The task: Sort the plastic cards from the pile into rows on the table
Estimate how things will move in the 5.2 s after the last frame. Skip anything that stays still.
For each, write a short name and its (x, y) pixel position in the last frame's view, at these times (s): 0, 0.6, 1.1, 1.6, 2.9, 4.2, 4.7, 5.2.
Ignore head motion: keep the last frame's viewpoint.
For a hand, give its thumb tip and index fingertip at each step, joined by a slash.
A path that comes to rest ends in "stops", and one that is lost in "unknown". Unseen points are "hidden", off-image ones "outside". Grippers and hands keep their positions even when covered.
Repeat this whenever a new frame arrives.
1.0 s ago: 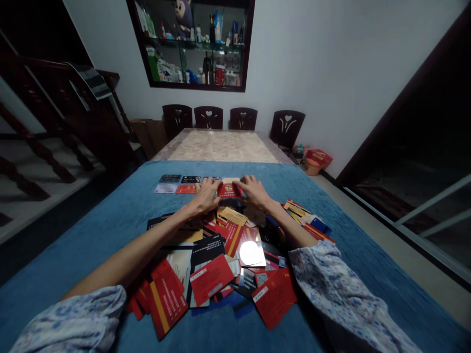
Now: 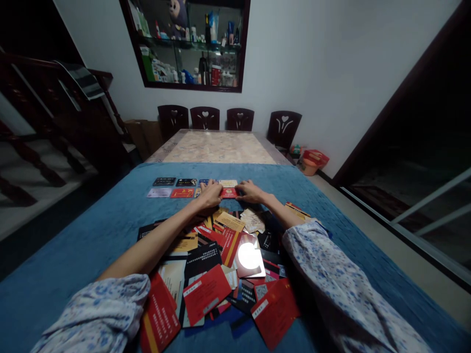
gold card with black stripe: (230, 221) (230, 221) (230, 221) (230, 221) (224, 213) stops
left hand: (219, 198)/(222, 195) (220, 197)/(223, 195) (221, 197)/(223, 195) (219, 200)/(225, 197) (216, 218)/(222, 216) (217, 220)/(216, 222) (215, 216)/(220, 215) (214, 216)/(219, 213)
right hand: (235, 199)/(235, 192) (236, 198)/(237, 193) (237, 198)/(235, 191) (237, 198)/(235, 191) (229, 215)/(226, 210) (227, 222)/(226, 216) (227, 221)/(222, 215) (228, 220)/(222, 214)

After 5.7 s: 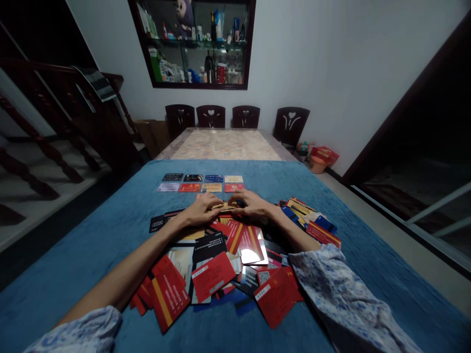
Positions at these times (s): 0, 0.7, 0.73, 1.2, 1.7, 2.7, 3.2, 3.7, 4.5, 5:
gold card with black stripe: (227, 207) (226, 206) (226, 206) (227, 203) (226, 204) (224, 200) (223, 195) (213, 187) stops
left hand: (220, 211)/(223, 208) (219, 208)/(220, 210) (218, 208)/(220, 210) (218, 208)/(223, 209) (216, 208)/(218, 213) (212, 207)/(223, 196) (210, 200)/(219, 188) (204, 195)/(210, 182) (204, 194)/(208, 189) (204, 193)/(207, 190)
right hand: (232, 212)/(229, 207) (233, 212)/(229, 209) (233, 212)/(229, 209) (234, 204)/(233, 207) (230, 205)/(236, 208) (236, 203)/(225, 194) (232, 202)/(224, 187) (223, 193)/(218, 181) (220, 194)/(220, 188) (219, 193)/(220, 190)

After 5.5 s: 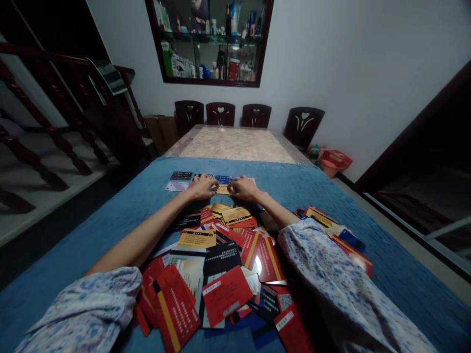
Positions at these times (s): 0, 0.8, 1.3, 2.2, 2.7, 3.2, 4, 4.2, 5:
black card with white text: (188, 221) (188, 221) (188, 221) (185, 221) (183, 224) (189, 210) (191, 203) (195, 203) (191, 204)
left hand: (213, 194)/(218, 189) (202, 198)/(206, 197) (182, 211)/(190, 210) (174, 229)/(185, 220) (173, 225)/(184, 223) (172, 211)/(183, 208) (179, 204)/(187, 202) (183, 207)/(190, 205) (180, 204)/(186, 198)
right hand: (229, 196)/(229, 192) (228, 194)/(227, 187) (218, 200)/(214, 201) (195, 228)/(191, 218) (193, 226)/(192, 220) (203, 211)/(202, 215) (202, 200)/(200, 201) (201, 198)/(198, 196) (201, 203)/(193, 196)

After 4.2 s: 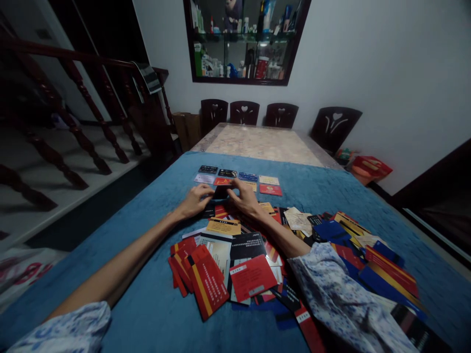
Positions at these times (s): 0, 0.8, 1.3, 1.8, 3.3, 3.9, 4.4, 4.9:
black card with white text: (222, 193) (218, 194) (214, 197) (213, 193) (206, 181) (206, 169) stops
left hand: (210, 196)/(216, 195) (209, 192)/(214, 188) (202, 195)/(209, 191) (202, 197)/(209, 188) (197, 188)/(204, 176) (197, 174)/(205, 168) stops
right hand: (228, 190)/(225, 187) (228, 194)/(220, 187) (228, 198)/(219, 191) (228, 201)/(219, 188) (211, 190)/(215, 179) (212, 176)/(213, 169) stops

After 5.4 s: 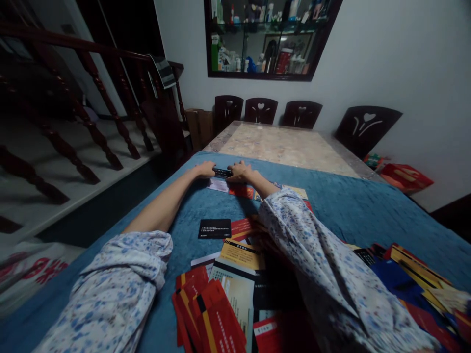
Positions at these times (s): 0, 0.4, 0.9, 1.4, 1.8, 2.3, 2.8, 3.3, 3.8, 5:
right hand: (227, 180)/(228, 171) (232, 179)/(229, 175) (239, 203)/(235, 203) (243, 248)/(242, 230) (247, 243)/(246, 228) (249, 232)/(244, 228) (247, 246)/(245, 233) (256, 233)/(256, 235) (255, 227)/(257, 231) (246, 222)/(240, 213)

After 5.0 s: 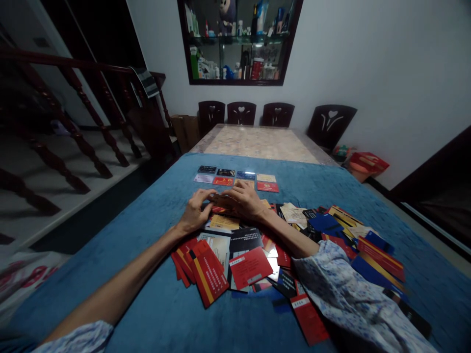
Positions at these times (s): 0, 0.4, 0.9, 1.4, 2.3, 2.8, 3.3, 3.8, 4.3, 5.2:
gold card with printed text: (221, 199) (220, 201) (222, 200) (226, 194) (243, 183) stops
left hand: (211, 203)/(217, 194) (209, 205)/(217, 199) (209, 204)/(215, 194) (215, 202)/(221, 187) (234, 189)/(237, 185) (235, 188)/(237, 185) (236, 187)/(238, 184) (234, 187)/(237, 184) (216, 190)/(219, 193) (194, 216)/(199, 210)
right hand: (224, 201)/(220, 196) (227, 203)/(219, 198) (228, 208)/(219, 193) (231, 203)/(229, 188) (249, 192)/(251, 186) (250, 191)/(251, 186) (250, 189)/(251, 185) (250, 189)/(250, 185) (250, 184)/(247, 185) (210, 214)/(206, 206)

